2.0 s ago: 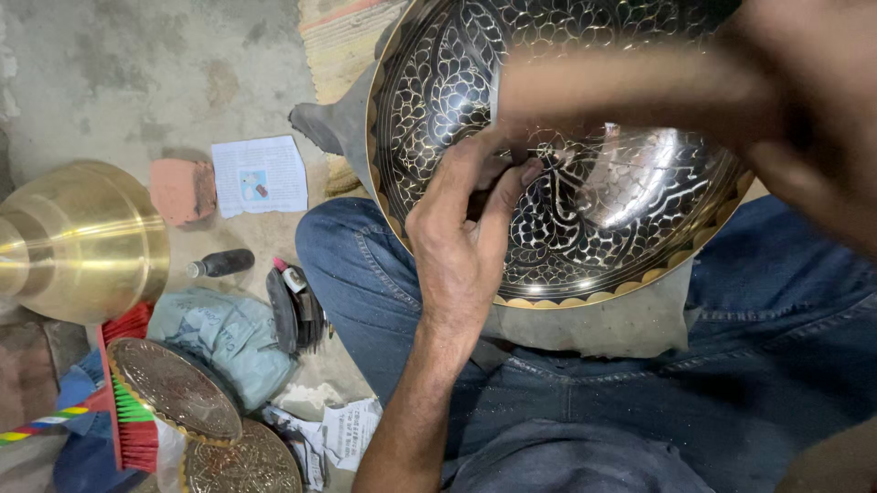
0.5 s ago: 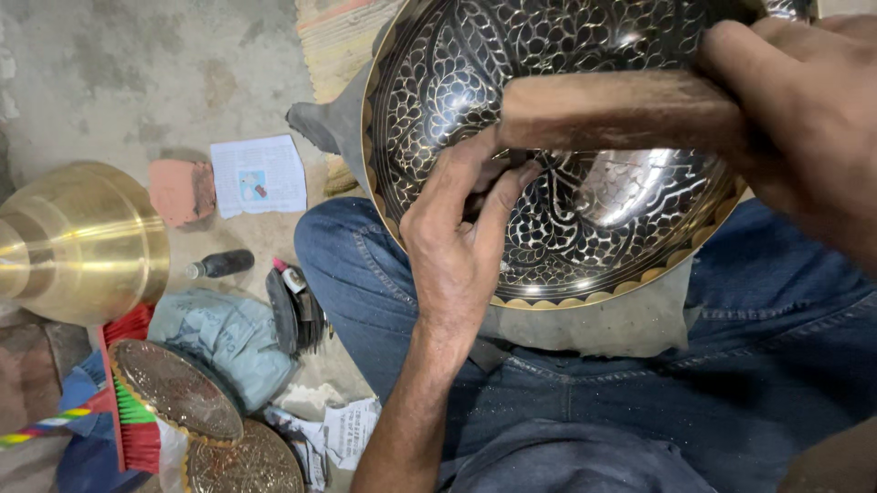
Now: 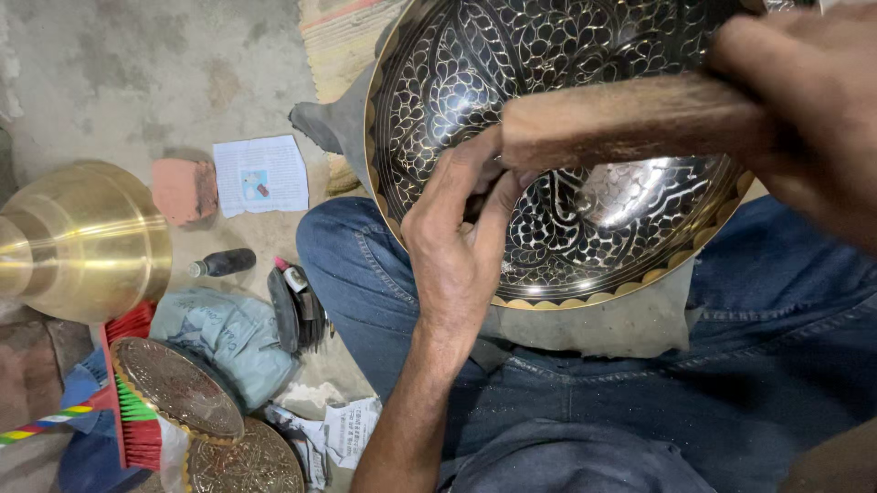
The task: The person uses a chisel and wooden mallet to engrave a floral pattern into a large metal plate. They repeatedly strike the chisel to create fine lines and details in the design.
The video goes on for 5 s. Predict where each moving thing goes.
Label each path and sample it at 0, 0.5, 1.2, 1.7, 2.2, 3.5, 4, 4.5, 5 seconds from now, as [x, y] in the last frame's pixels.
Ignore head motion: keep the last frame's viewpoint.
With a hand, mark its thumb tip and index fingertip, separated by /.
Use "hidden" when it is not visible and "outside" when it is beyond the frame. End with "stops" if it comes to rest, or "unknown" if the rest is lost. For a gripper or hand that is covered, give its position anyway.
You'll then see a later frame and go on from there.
wooden mallet: [637, 120] [640, 103] [639, 73] [627, 127] [628, 88] [637, 102] [640, 82] [646, 77] [620, 136]
small metal chisel: [499, 170] [509, 159] [513, 150] [510, 166] [514, 156] [513, 161] [515, 162] [511, 159] [505, 179]
right hand: [709, 153]/[706, 99] [721, 167]/[717, 90] [697, 154]/[703, 70] [713, 169]/[712, 109] [699, 165]/[711, 91] [717, 177]/[710, 100] [700, 164]/[703, 92] [682, 167]/[694, 95] [706, 164]/[712, 109]

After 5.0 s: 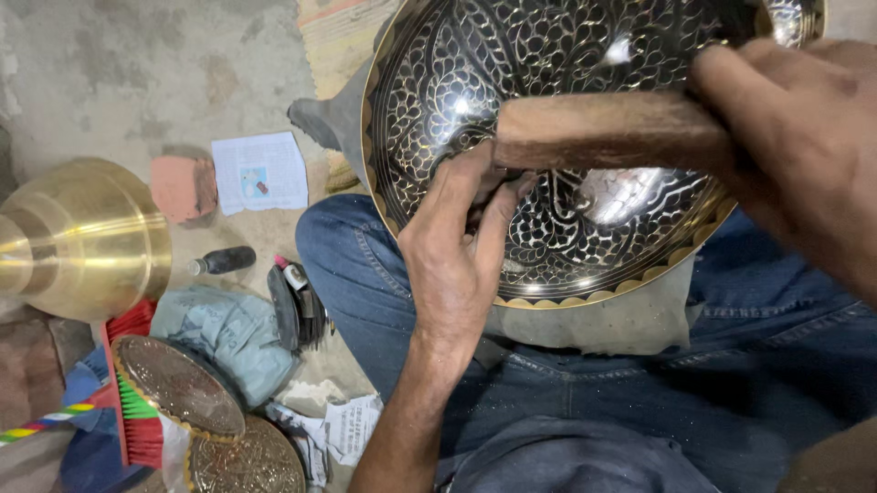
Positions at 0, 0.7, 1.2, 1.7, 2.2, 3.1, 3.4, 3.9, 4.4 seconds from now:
wooden mallet: [619, 131] [644, 94] [623, 146] [622, 158] [619, 139] [633, 117] [620, 147] [658, 103] [629, 163]
small metal chisel: [504, 175] [516, 160] [513, 167] [510, 174] [508, 180] [512, 175] [510, 184] [514, 179] [512, 193]
left hand: [507, 189]/[499, 144] [513, 188]/[501, 142] [517, 193]/[511, 155] [506, 203]/[488, 156] [509, 200]/[497, 159] [514, 202]/[496, 163] [506, 203]/[493, 161] [513, 204]/[497, 165] [512, 207]/[498, 162]
right hand: [706, 159]/[712, 104] [695, 172]/[717, 103] [707, 189]/[714, 130] [703, 188]/[697, 120] [712, 196]/[707, 147] [696, 180]/[701, 123] [711, 184]/[708, 135] [684, 195]/[689, 125] [712, 212]/[719, 153]

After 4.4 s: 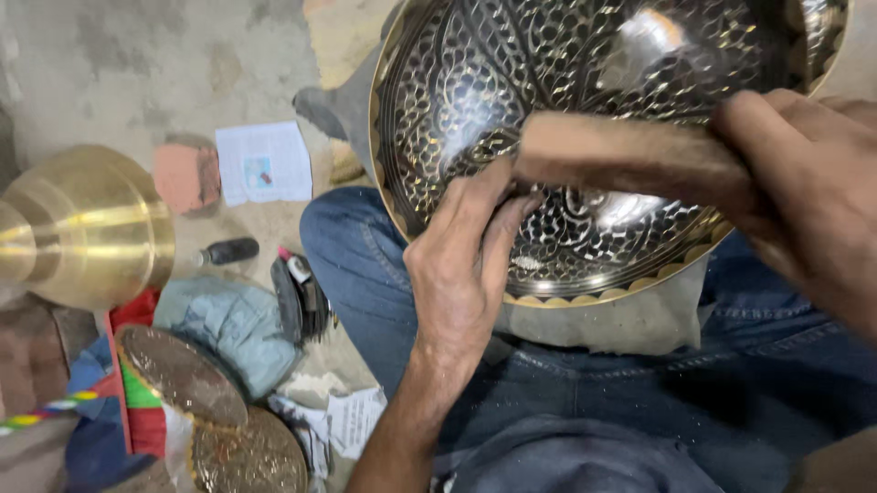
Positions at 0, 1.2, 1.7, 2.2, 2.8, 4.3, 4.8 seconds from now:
wooden mallet: [637, 159] [616, 170] [624, 179] [616, 174] [622, 179] [673, 139] [667, 183]
small metal chisel: [518, 188] [508, 198] hidden hidden hidden [526, 191] [529, 202]
left hand: [518, 202]/[505, 156] [511, 213]/[497, 176] [505, 216]/[494, 175] [499, 222]/[481, 181] [503, 220]/[490, 179] [521, 216]/[503, 180] [531, 224]/[517, 179]
right hand: [720, 210]/[730, 150] [707, 206]/[708, 154] [709, 225]/[701, 158] [702, 214]/[703, 148] [713, 202]/[703, 158] [732, 225]/[727, 176] [731, 217]/[726, 162]

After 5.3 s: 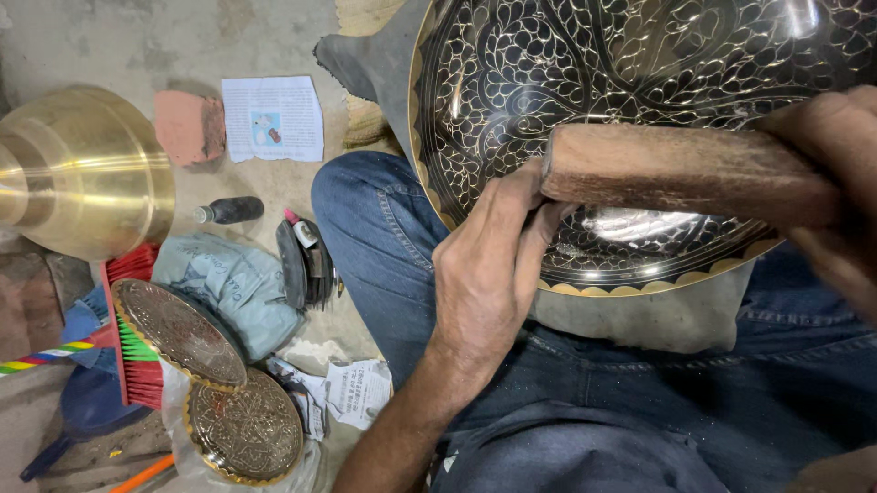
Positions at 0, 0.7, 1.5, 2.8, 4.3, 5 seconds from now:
wooden mallet: [692, 173] [721, 132] [708, 153] [751, 153] [676, 211] [673, 205]
right hand: [755, 202]/[763, 136] [750, 211]/[755, 148] [752, 228]/[765, 171] [735, 264]/[742, 219] [730, 276]/[736, 214] [741, 270]/[750, 218]

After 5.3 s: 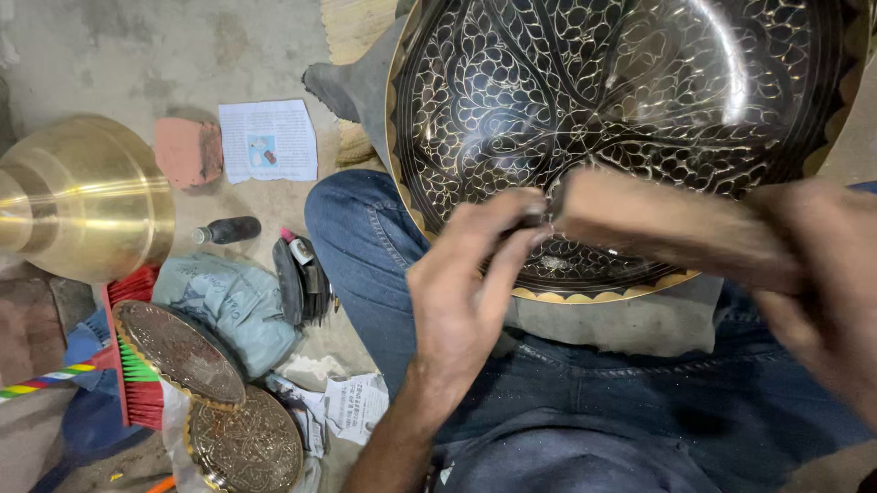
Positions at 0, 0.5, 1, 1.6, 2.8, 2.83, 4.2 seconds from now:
wooden mallet: [678, 227] [740, 201] [718, 185] [712, 221] [731, 202] [709, 223] [827, 190]
small metal chisel: [533, 215] [573, 200] [563, 200] [578, 206] [585, 203] stops
left hand: [530, 230]/[518, 194] [583, 223]/[569, 178] [563, 219]/[557, 183] [582, 231]/[582, 183] stops
right hand: [753, 270]/[757, 216] [770, 260]/[795, 203] [790, 228]/[802, 143] [770, 286]/[790, 191] [772, 271]/[779, 215] [772, 271]/[778, 216] [779, 277]/[783, 233]

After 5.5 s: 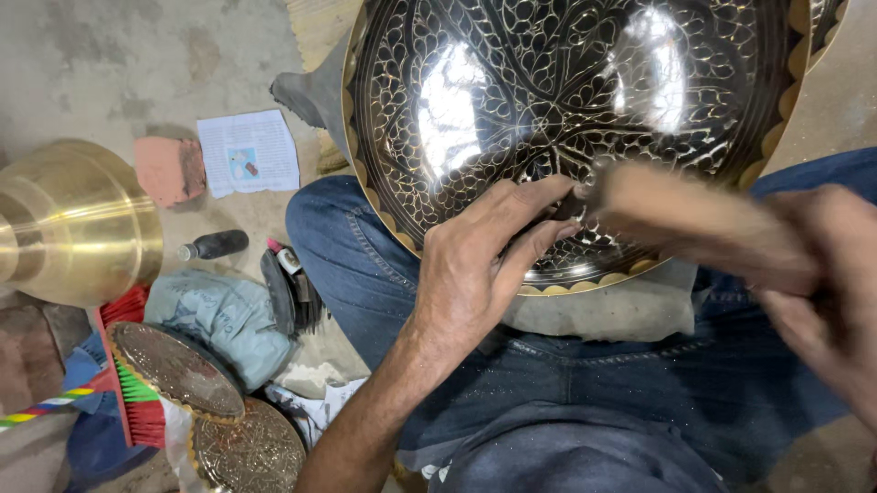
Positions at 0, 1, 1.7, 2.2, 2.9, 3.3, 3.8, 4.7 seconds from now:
wooden mallet: [706, 226] [698, 223] [688, 206] [809, 113] [752, 180] [844, 121] [747, 185] [697, 224]
small metal chisel: [573, 201] [573, 205] [551, 198] [552, 191] [556, 193] [556, 191] [560, 194] [559, 199]
left hand: [561, 231]/[562, 181] [563, 233]/[564, 180] [551, 228]/[540, 180] [553, 225]/[539, 174] [550, 227]/[541, 179] [553, 224]/[543, 176] stops
right hand: [761, 284]/[763, 224] [756, 283]/[775, 241] [753, 255]/[765, 198] [740, 237]/[748, 180] [765, 241]/[779, 228] [746, 230]/[765, 207] [758, 287]/[767, 246] [752, 278]/[749, 248]

